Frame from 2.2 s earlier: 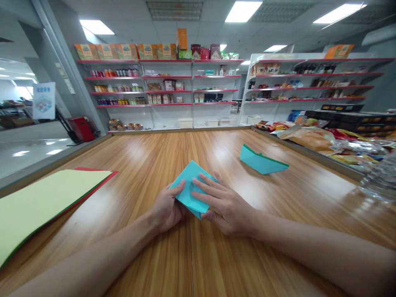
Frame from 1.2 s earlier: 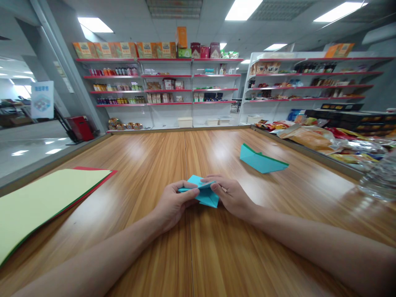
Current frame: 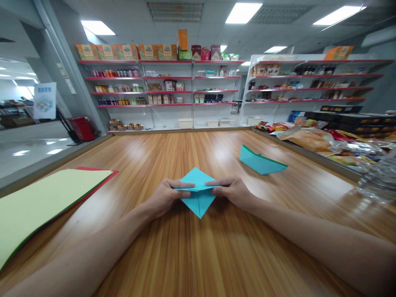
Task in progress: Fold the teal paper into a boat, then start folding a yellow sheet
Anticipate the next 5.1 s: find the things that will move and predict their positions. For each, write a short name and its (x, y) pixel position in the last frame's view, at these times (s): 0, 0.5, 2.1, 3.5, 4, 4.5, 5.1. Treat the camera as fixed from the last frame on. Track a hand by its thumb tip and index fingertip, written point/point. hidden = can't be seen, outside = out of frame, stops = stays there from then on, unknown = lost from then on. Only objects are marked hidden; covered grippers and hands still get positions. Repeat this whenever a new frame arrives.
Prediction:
teal folded paper square: (198, 191) (198, 190) (196, 201) (196, 202) (197, 202) (193, 198) (198, 203)
left hand: (192, 196)/(194, 185) (193, 193)/(195, 184) (198, 196)/(200, 197) (198, 196)/(201, 196) (199, 196)/(200, 196) (195, 188)/(195, 194) (200, 208)/(203, 198)

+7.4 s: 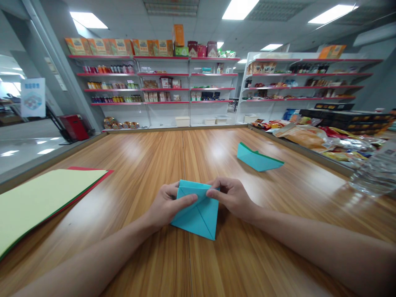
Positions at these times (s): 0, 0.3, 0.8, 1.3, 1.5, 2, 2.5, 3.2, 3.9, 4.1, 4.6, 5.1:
teal folded paper square: (197, 210) (196, 210) (199, 214) (199, 209) (200, 211) (200, 211) (202, 212) (204, 213) (205, 213) (204, 212) (205, 214) (207, 215)
left hand: (197, 197)/(194, 206) (196, 193)/(192, 204) (196, 196)/(184, 211) (198, 197)/(186, 214) (198, 197)/(185, 214) (198, 197)/(185, 215) (197, 196)/(186, 213) (199, 197)/(188, 214) (200, 196)/(197, 210) (199, 196)/(198, 208) (201, 199)/(203, 207) (203, 199)/(206, 208)
right hand: (208, 191)/(214, 196) (210, 185)/(209, 186) (207, 190)/(212, 201) (210, 190)/(217, 200) (210, 192)/(216, 203) (209, 193)/(213, 203) (213, 186)/(220, 204) (217, 182)/(229, 202) (218, 180)/(230, 198) (215, 185)/(225, 200) (211, 192)/(219, 202) (219, 180)/(230, 200)

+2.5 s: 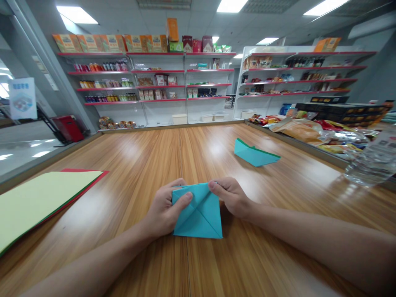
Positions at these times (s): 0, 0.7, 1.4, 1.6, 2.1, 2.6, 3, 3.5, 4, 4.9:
left hand: (193, 194)/(182, 211) (194, 194)/(184, 212) (196, 194)/(193, 208) (195, 194)/(195, 206) (196, 196)/(199, 205) (199, 197)/(202, 206) (197, 198)/(201, 207) (198, 196)/(201, 203) (197, 197)/(198, 207) (194, 194)/(181, 212)
right hand: (209, 184)/(216, 201) (213, 178)/(226, 198) (214, 177)/(227, 195) (211, 183)/(222, 197) (207, 189)/(216, 199) (215, 177)/(227, 196) (209, 187)/(219, 199) (207, 190)/(218, 199) (209, 186)/(218, 199) (214, 178)/(229, 195)

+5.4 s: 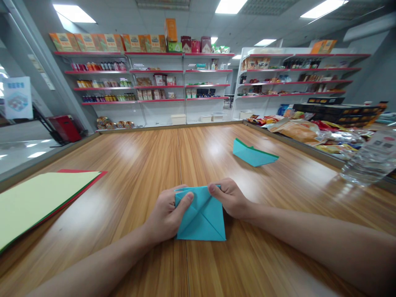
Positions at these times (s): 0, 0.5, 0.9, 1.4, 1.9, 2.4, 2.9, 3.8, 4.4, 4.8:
teal folded paper square: (200, 214) (201, 212) (201, 211) (200, 213) (192, 191) (196, 184) (199, 179) (196, 184) (193, 181) (193, 181)
left hand: (194, 195)/(182, 214) (194, 193)/(187, 211) (193, 191)/(187, 209) (192, 191)/(184, 208) (179, 178)/(176, 197) (190, 183)/(191, 194) (192, 184)/(196, 192) (191, 186)/(193, 199) stops
right hand: (208, 186)/(218, 204) (209, 183)/(220, 202) (212, 176)/(222, 195) (214, 173)/(219, 194) unknown

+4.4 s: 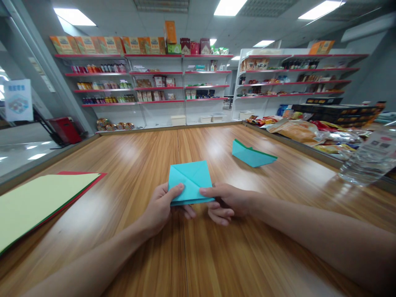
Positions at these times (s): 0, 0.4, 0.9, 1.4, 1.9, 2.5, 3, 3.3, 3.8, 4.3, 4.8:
teal folded paper square: (191, 182) (191, 182) (190, 180) (187, 176) (187, 175) (191, 175) (189, 174) (192, 176) (190, 176) (189, 177) (191, 181)
left hand: (186, 186)/(189, 198) (187, 186)/(190, 198) (187, 188)/(189, 193) (185, 183)/(189, 186) (189, 183)/(194, 181) (191, 185)/(199, 178) (192, 184)/(200, 182) (193, 185)/(200, 182) (194, 185)/(200, 183) (190, 188)/(195, 185) (190, 191)/(196, 186)
right hand: (202, 191)/(217, 207) (201, 197)/(216, 206) (201, 188)/(217, 203) (203, 185)/(206, 197) (210, 178)/(206, 190) (214, 177)/(213, 192) (216, 177)/(216, 192) (217, 177)/(217, 194) (216, 179)/(219, 197) (206, 189)/(220, 204) (206, 191)/(222, 213)

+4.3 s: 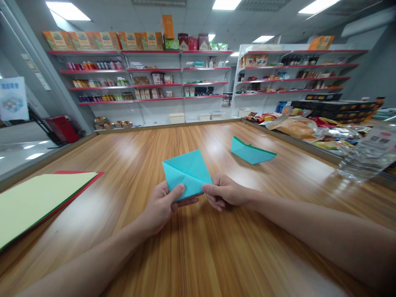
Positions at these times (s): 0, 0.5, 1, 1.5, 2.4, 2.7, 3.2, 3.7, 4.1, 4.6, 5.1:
teal folded paper square: (187, 175) (190, 178) (190, 176) (190, 178) (188, 174) (197, 197) (190, 181) (192, 189) (194, 194) (198, 202) (200, 204)
left hand: (188, 186)/(194, 182) (188, 189)/(195, 184) (189, 188)/(195, 182) (188, 187)/(194, 183) (184, 181)/(187, 179) (186, 190)/(186, 188) (188, 183)/(185, 173) (188, 185)/(190, 172) (184, 184)/(190, 178) stops
right hand: (204, 186)/(219, 202) (205, 188)/(221, 210) (205, 189)/(216, 194) (205, 194)/(218, 204) (200, 186)/(209, 207) (207, 164)/(202, 167) (204, 177)/(210, 173) (196, 195)/(195, 184) (199, 190)/(200, 196) (201, 188)/(197, 189) (203, 187)/(201, 193)

